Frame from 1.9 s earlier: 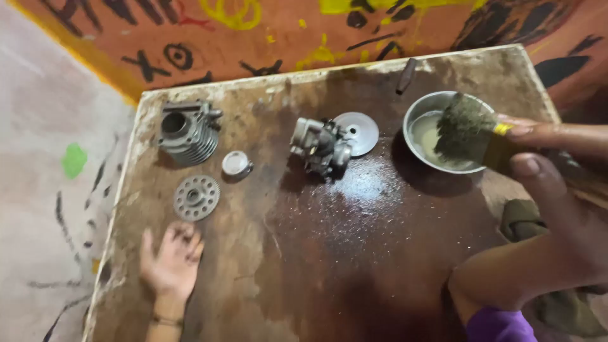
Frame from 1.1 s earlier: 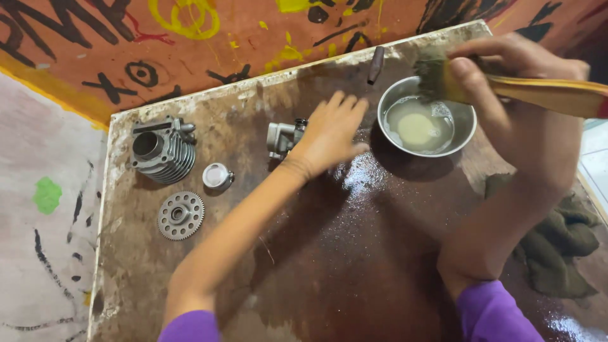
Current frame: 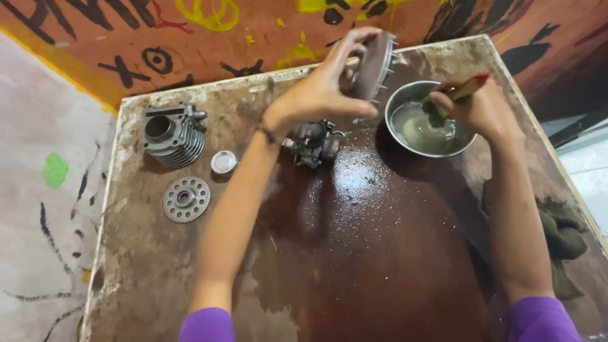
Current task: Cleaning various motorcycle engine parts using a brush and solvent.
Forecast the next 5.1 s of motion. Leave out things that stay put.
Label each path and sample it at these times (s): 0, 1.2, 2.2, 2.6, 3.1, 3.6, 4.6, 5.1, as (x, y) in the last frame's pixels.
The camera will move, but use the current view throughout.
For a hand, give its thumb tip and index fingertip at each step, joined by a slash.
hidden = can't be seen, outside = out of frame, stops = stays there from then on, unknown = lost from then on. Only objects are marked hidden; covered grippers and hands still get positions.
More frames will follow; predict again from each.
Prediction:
finned silver pulley disc: (374, 68) (281, 99) (318, 112) (322, 113) (321, 119) (319, 122) (311, 114) (296, 110)
yellow paintbrush with red tip: (456, 94) (472, 108) (392, 137) (394, 138) (404, 135) (409, 120) (404, 131) (407, 155)
left hand: (373, 118)/(375, 32) (255, 85)/(313, 57) (303, 96)/(343, 85) (307, 94)/(348, 86) (308, 97)/(350, 84) (313, 94)/(357, 77) (286, 93)/(338, 64) (273, 90)/(323, 59)
right hand: (432, 97)/(438, 91) (444, 79)/(445, 61) (349, 109)/(350, 93) (348, 110)/(350, 94) (352, 126)/(349, 111) (363, 100)/(367, 94) (355, 112)/(355, 94) (359, 144)/(351, 120)

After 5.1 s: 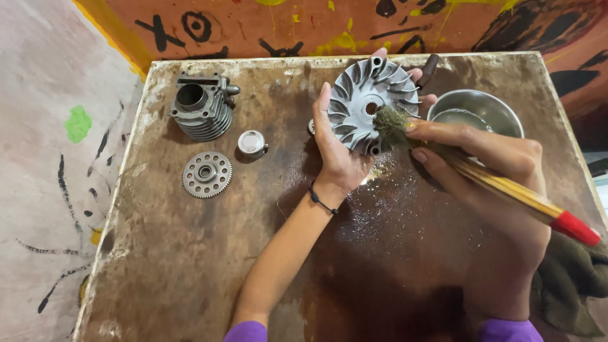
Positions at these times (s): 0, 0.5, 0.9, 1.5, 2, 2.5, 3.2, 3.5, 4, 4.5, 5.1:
finned silver pulley disc: (372, 106) (356, 100) (377, 109) (393, 121) (391, 121) (387, 115) (393, 118) (390, 115) stops
yellow paintbrush with red tip: (475, 171) (480, 170) (478, 151) (485, 145) (470, 153) (482, 155) (469, 153) (483, 148) (490, 138) (462, 113) (453, 122)
left hand: (326, 81)/(386, 56) (306, 81)/(360, 51) (332, 82)/(391, 60) (351, 89)/(399, 86) (350, 88)/(401, 90) (345, 83)/(410, 81) (352, 83)/(411, 74) (349, 81)/(410, 67) (350, 78)/(418, 62) (355, 81)/(414, 66) (353, 80)/(411, 66)
right hand: (420, 151)/(417, 125) (422, 138)/(423, 118) (430, 120)/(437, 100) (434, 112)/(444, 92) (417, 128)/(420, 107) (422, 133)/(424, 118) (414, 130)/(422, 99) (427, 133)/(439, 89) (437, 125)/(464, 117) (429, 128)/(445, 94) (415, 124)/(421, 97)

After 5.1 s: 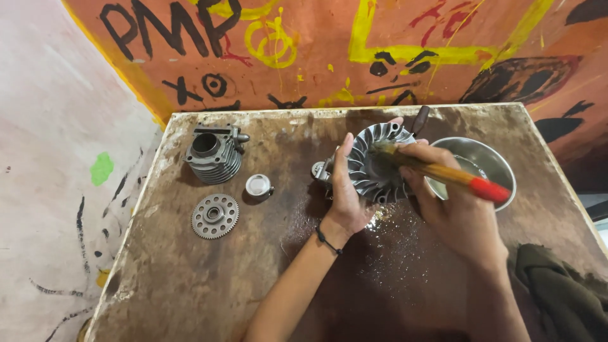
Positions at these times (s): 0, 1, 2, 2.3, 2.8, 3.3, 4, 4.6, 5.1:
yellow paintbrush with red tip: (437, 171) (449, 167) (447, 189) (449, 201) (449, 204) (444, 193) (464, 203) (459, 198) (458, 202)
left hand: (348, 133)/(399, 121) (344, 134)/(391, 122) (342, 132)/(400, 119) (330, 138)/(391, 117) (341, 140)/(388, 119) (348, 146)/(393, 123) (348, 144)/(394, 123) (350, 145)/(394, 133) (372, 159)/(397, 123)
right hand: (404, 173)/(407, 150) (414, 167)/(415, 145) (405, 186)/(407, 161) (404, 189)/(406, 168) (404, 197)/(403, 171) (404, 201)/(405, 174) (412, 192)/(416, 169) (408, 194)/(413, 167) (408, 197)/(409, 172)

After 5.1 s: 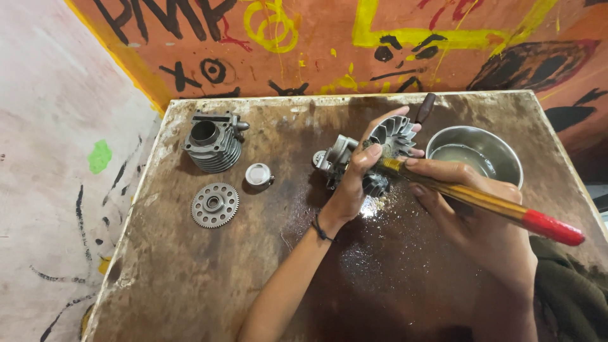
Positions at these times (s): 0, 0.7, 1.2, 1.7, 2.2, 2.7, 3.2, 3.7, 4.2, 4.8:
finned silver pulley disc: (389, 152) (377, 147) (374, 147) (368, 148) (367, 148) (370, 147) (364, 144) (357, 142) (340, 140) (345, 140)
yellow paintbrush with red tip: (467, 195) (453, 189) (445, 183) (441, 202) (451, 216) (444, 202) (440, 183) (436, 198) (419, 203) (417, 216)
left hand: (377, 149)/(404, 110) (371, 156)/(391, 102) (332, 125)/(389, 101) (329, 122)/(382, 104) (324, 122)/(384, 102) (331, 123)/(383, 103) (330, 120)/(375, 98) (318, 121)/(368, 97) (313, 145)/(335, 83) (301, 135)/(344, 89)
right hand: (414, 189)/(416, 163) (406, 191)/(408, 167) (407, 189)/(405, 163) (402, 195)/(398, 172) (394, 197)/(397, 179) (401, 192)/(400, 165) (405, 189)/(401, 160) (398, 189)/(394, 173) (387, 191)/(380, 169) (387, 210)/(379, 183)

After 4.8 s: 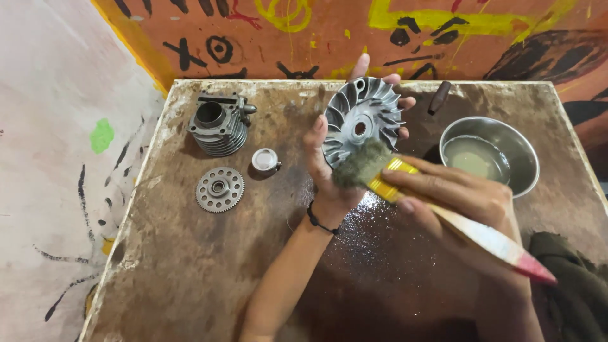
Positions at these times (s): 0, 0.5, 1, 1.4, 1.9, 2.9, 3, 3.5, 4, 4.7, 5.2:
finned silver pulley disc: (362, 125) (366, 127) (365, 128) (374, 131) (376, 131) (377, 134) (376, 133) (376, 133) (369, 131) (388, 137) (383, 136)
yellow paintbrush with red tip: (435, 207) (446, 204) (453, 187) (454, 198) (450, 194) (440, 202) (460, 201) (449, 193) (429, 208) (455, 193) (450, 204)
left hand: (317, 118)/(362, 71) (326, 124)/(373, 68) (321, 120)/(372, 75) (325, 114)/(388, 79) (338, 116)/(395, 77) (334, 113)/(402, 87) (332, 111)/(401, 83) (331, 109)/(400, 88) (323, 109)/(394, 94) (352, 110)/(419, 106) (350, 118)/(403, 107)
right hand: (403, 200)/(397, 172) (407, 200)/(401, 172) (415, 193)/(413, 165) (411, 193)/(408, 169) (409, 182)/(408, 159) (407, 188)/(406, 172) (419, 187)/(416, 169) (411, 177)/(413, 157) (403, 184)/(399, 168) (430, 165)/(423, 152) (419, 176)/(411, 162)

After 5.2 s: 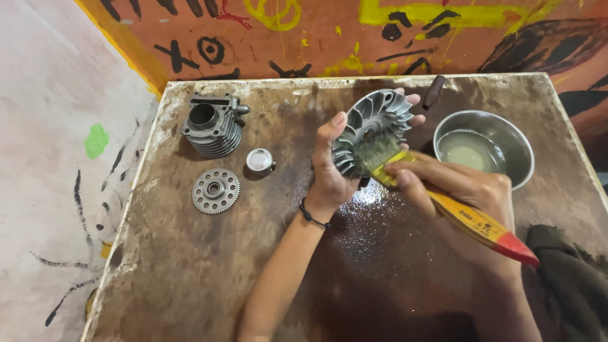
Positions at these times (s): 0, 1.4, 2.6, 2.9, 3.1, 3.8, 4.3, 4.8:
finned silver pulley disc: (371, 132) (366, 132) (372, 135) (374, 138) (370, 138) (374, 138) (329, 118) (302, 114)
yellow paintbrush with red tip: (437, 198) (438, 199) (474, 182) (447, 212) (489, 198) (447, 206) (522, 159) (496, 134)
left hand: (336, 115)/(390, 102) (326, 117)/(389, 96) (334, 124)/(376, 115) (335, 129)/(383, 110) (329, 129)/(371, 124) (337, 123)/(381, 118) (269, 96)/(341, 74) (251, 96)/(302, 72)
right hand: (406, 171)/(398, 157) (395, 188)/(392, 165) (449, 162)/(446, 150) (413, 188)/(404, 179) (459, 180)/(454, 170) (417, 182)/(408, 176) (497, 147)/(484, 133) (472, 127)/(487, 142)

